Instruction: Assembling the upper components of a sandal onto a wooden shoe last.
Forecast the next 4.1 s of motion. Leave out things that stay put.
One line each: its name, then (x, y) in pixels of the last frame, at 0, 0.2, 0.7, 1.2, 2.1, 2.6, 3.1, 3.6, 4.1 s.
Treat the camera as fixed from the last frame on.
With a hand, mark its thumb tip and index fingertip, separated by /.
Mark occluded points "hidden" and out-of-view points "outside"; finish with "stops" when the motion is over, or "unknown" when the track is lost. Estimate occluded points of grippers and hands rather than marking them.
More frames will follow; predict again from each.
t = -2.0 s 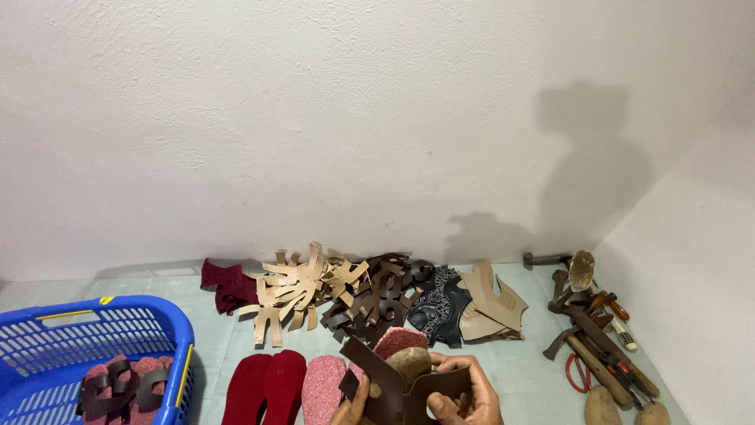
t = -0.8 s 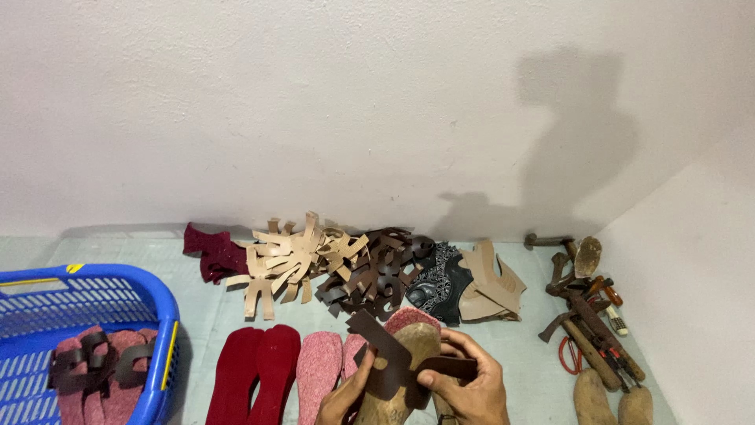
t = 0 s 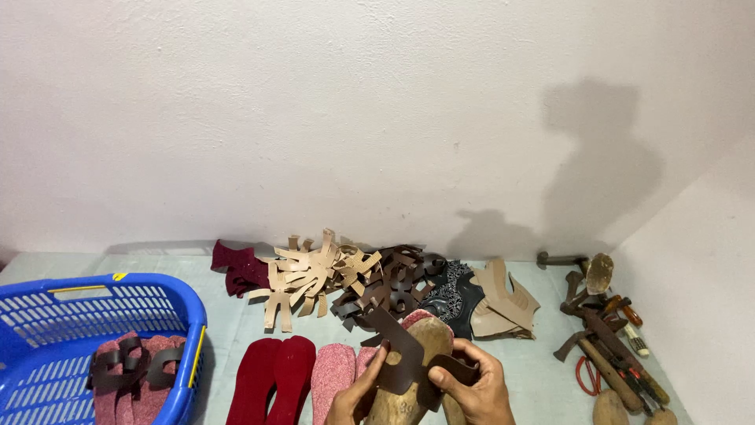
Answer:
wooden shoe last with pink insole: (408, 380) (412, 386) (416, 383) (419, 391) (421, 394) (415, 400) (408, 408) (397, 417) (398, 382)
dark brown leather sandal upper: (409, 366) (412, 372) (416, 368) (409, 383) (406, 394) (385, 392) (379, 394) (388, 400) (397, 407)
left hand: (394, 406)/(378, 344) (395, 406)/(383, 348) (400, 400)/(386, 348) (375, 374)/(345, 326) (374, 363)/(380, 363) (374, 366)/(384, 367) (373, 394)/(384, 398) (376, 394)/(374, 386) (389, 391)/(383, 361)
right hand: (433, 367)/(435, 349) (435, 370)/(432, 348) (438, 368)/(440, 348) (433, 382)/(434, 357) (437, 396)/(433, 361) unknown

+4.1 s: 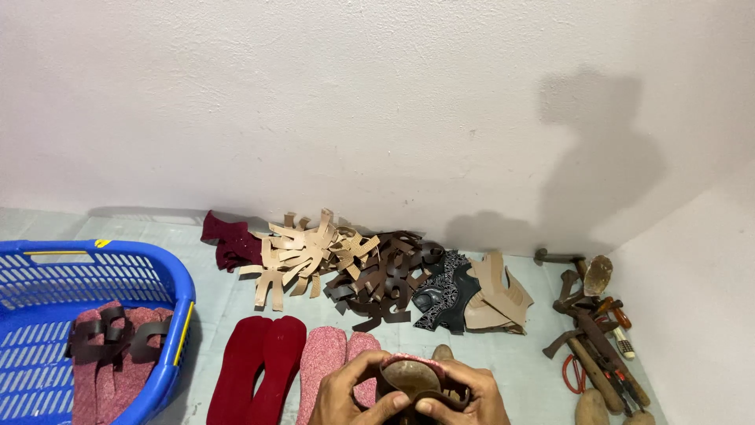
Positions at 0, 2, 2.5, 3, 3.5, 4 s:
wooden shoe last with pink insole: (412, 387) outside (394, 412) (385, 395) (390, 396) (371, 379)
dark brown leather sandal upper: (410, 413) hidden hidden outside (399, 410) (391, 395)
right hand: (418, 402)/(416, 367) outside outside/(427, 414) outside outside/(455, 385) (408, 384)/(461, 320)

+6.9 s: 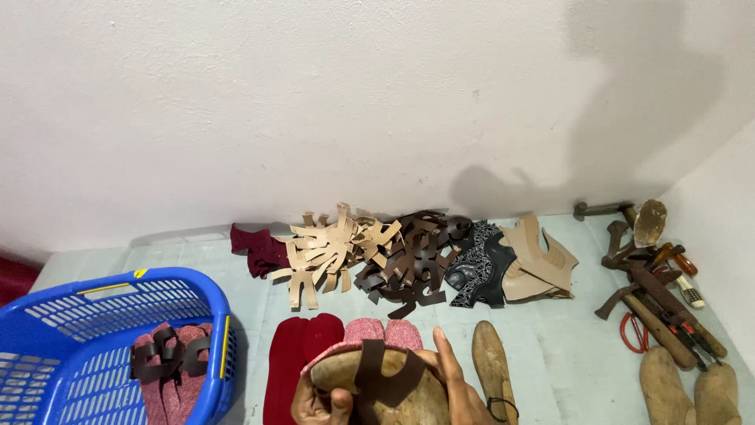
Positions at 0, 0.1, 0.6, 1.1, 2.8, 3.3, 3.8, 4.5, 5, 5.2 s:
wooden shoe last with pink insole: (389, 390) (389, 383) (410, 408) outside hidden (389, 366) (403, 359) (422, 349) (423, 342) (428, 346)
dark brown leather sandal upper: (387, 380) (386, 371) (392, 398) outside (403, 423) (404, 416) (406, 410) (401, 386) (404, 378) (400, 378)
left hand: (347, 386)/(338, 351) (347, 375)/(338, 343) (382, 415)/(369, 369) outside/(407, 393) unknown
right hand: (412, 405)/(443, 332) (408, 401)/(443, 319) outside/(424, 328) outside/(413, 348) (433, 416)/(433, 420) (424, 419)/(422, 420) (439, 388)/(436, 348) (422, 383)/(445, 334) (425, 379)/(432, 343) (421, 382)/(440, 331)

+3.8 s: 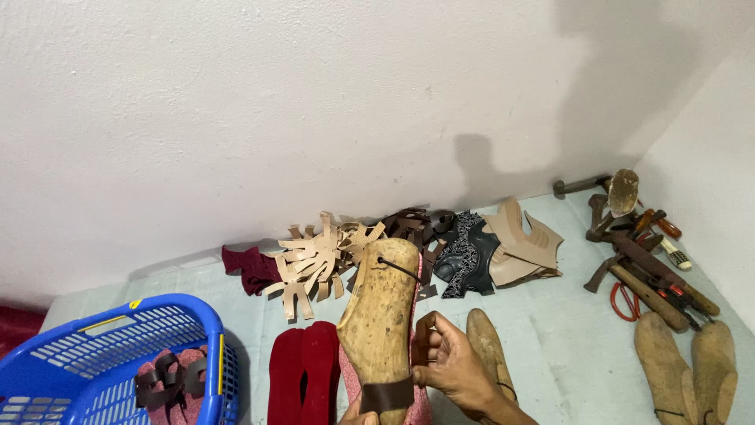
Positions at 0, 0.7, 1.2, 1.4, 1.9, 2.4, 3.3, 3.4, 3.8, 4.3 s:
wooden shoe last with pink insole: (381, 348) (401, 337) (402, 331) (407, 334) (406, 393) (389, 389) (378, 342) (376, 344) (355, 347) (352, 334)
dark brown leather sandal upper: (387, 397) (384, 375) (386, 368) (383, 368) (391, 394) (392, 380) (370, 328) (367, 330) (320, 317) (309, 329)
left hand: (373, 403)/(395, 368) (406, 386)/(382, 342) (405, 387)/(380, 333) (397, 389)/(380, 336) (391, 414)/(385, 365) (353, 386)/(379, 361) (371, 325)/(377, 309) (369, 326)/(376, 309) (314, 317)/(342, 303) (306, 327)/(326, 310)
right hand: (408, 369)/(408, 333) (402, 369)/(425, 321) (407, 366)/(414, 332) (404, 370)/(421, 319) (402, 396)/(398, 346) (400, 385)/(391, 352) (370, 376)/(386, 296) (367, 372)/(393, 293) (422, 334)/(405, 335) (405, 343)/(396, 320)

